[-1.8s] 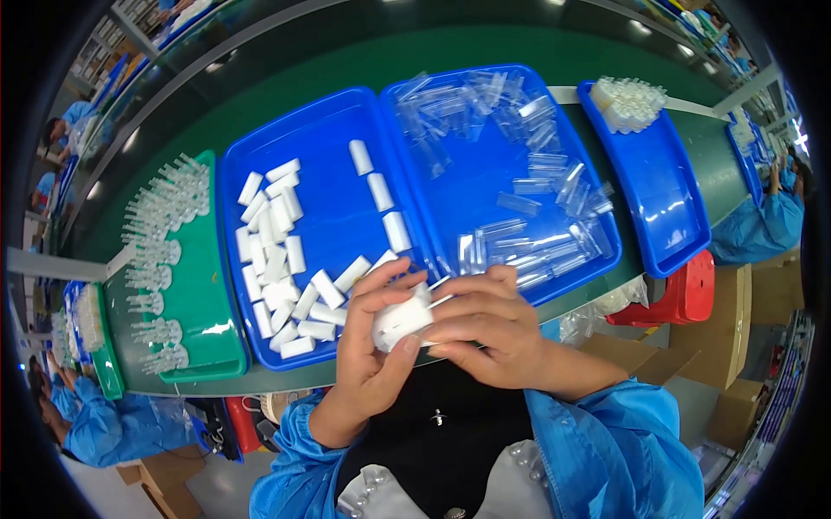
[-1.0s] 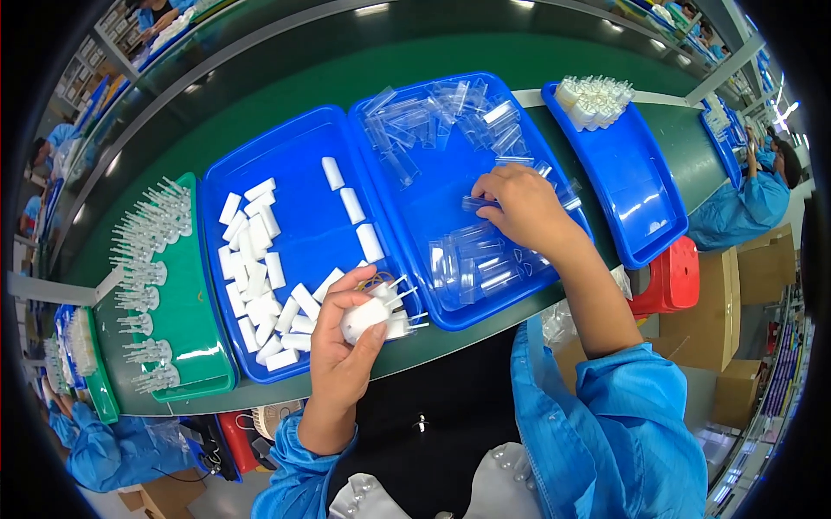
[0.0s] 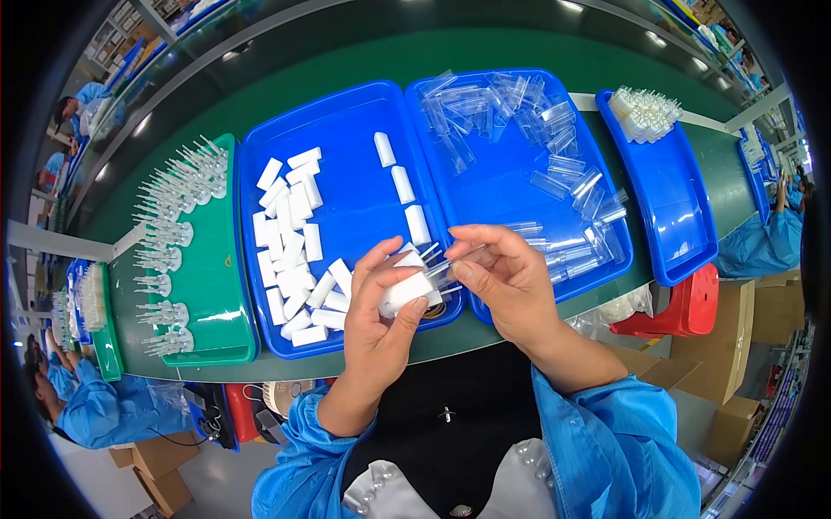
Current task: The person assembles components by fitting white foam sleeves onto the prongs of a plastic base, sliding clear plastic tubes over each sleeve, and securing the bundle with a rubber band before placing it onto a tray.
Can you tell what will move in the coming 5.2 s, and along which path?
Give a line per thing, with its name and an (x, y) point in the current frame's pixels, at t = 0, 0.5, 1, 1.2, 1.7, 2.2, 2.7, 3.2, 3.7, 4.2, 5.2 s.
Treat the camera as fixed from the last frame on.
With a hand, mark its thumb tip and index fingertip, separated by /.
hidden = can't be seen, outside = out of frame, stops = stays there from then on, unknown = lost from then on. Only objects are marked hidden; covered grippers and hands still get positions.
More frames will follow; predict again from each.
pronged plastic base with white foam sleeves: (409, 285) (408, 283) (410, 283) (407, 285) (413, 288) (411, 289) (422, 306) (428, 307) (418, 311) (401, 295) (411, 305)
clear plastic tube: (456, 263) (451, 264) (452, 272) (442, 281) (455, 266) (456, 284) (433, 320) hidden hidden hidden hidden
clear plastic tube: (549, 184) (549, 184) (549, 184) (549, 184) (549, 184) (549, 184) (549, 184) (549, 184) (549, 184) (507, 205) (446, 277)
left hand: (426, 299)/(418, 272) (423, 294)/(414, 271) (429, 295)/(416, 274) (417, 292)/(413, 282) (432, 304)/(415, 282) (429, 306)/(415, 284) (453, 326)/(419, 280) (432, 331)/(424, 287) (420, 323)/(416, 299) (402, 308)/(392, 278) (409, 298)/(409, 285)
right hand: (457, 272)/(451, 233) (454, 273)/(455, 240) (458, 279)/(458, 248) (452, 290)/(452, 257) (459, 273)/(450, 244) (464, 294)/(466, 265) (443, 329)/(448, 304) (451, 342)/(460, 325) (511, 245)/(518, 230) (511, 218)/(512, 206) (447, 288)/(445, 253)

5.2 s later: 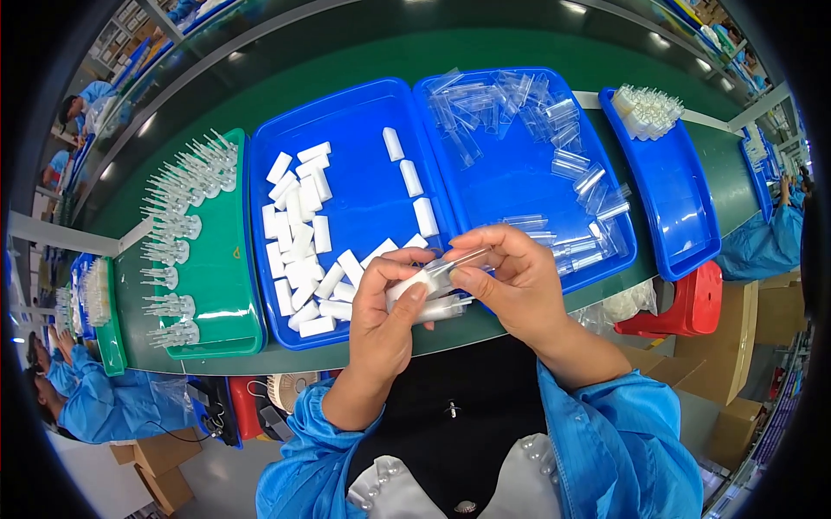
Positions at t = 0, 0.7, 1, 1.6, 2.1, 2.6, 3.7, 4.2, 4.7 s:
pronged plastic base with white foam sleeves: (419, 293) (422, 298) (422, 295) (423, 294) (430, 300) (431, 292) (439, 302) (430, 297) (414, 287)
clear plastic tube: (454, 265) (460, 269) (458, 268) (462, 269) (465, 274) (466, 279) hidden hidden hidden
clear plastic tube: (567, 170) (567, 170) (567, 170) (567, 170) (567, 170) (567, 170) (567, 170) (567, 170) (540, 182)
left hand: (417, 286)/(418, 274) (440, 302)/(427, 284) (434, 298)/(423, 281) (436, 302)/(421, 279) (443, 313)/(428, 288) (445, 305)/(437, 285) (457, 327)/(443, 278) (433, 308)/(426, 287) (422, 298)/(409, 277)
right hand: (456, 277)/(453, 242) (457, 280)/(454, 244) (464, 280)/(455, 235) (466, 284)/(466, 249) (469, 291)/(466, 259) (480, 285)/(472, 262) (466, 335)/(475, 318) (518, 249)/(520, 234) (534, 189)/(532, 176)

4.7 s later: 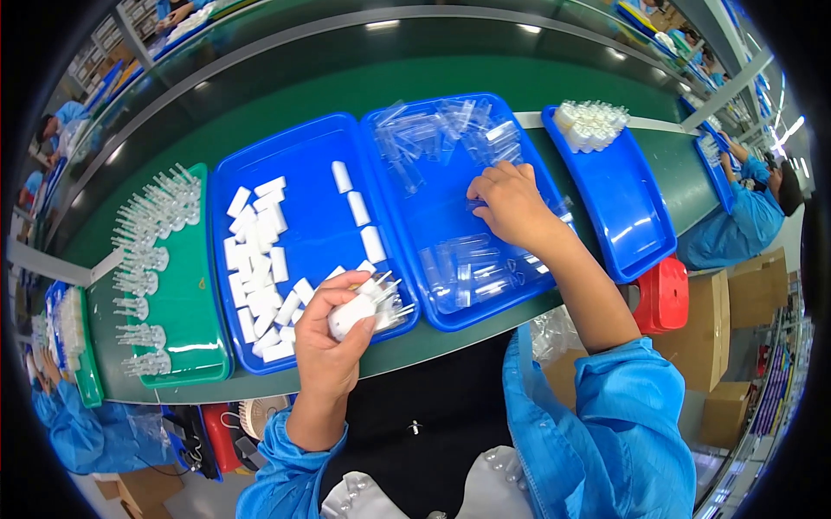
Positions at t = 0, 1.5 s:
clear plastic tube: (486, 204) (404, 284)
right hand: (481, 210)/(478, 199) (400, 298)/(394, 266)

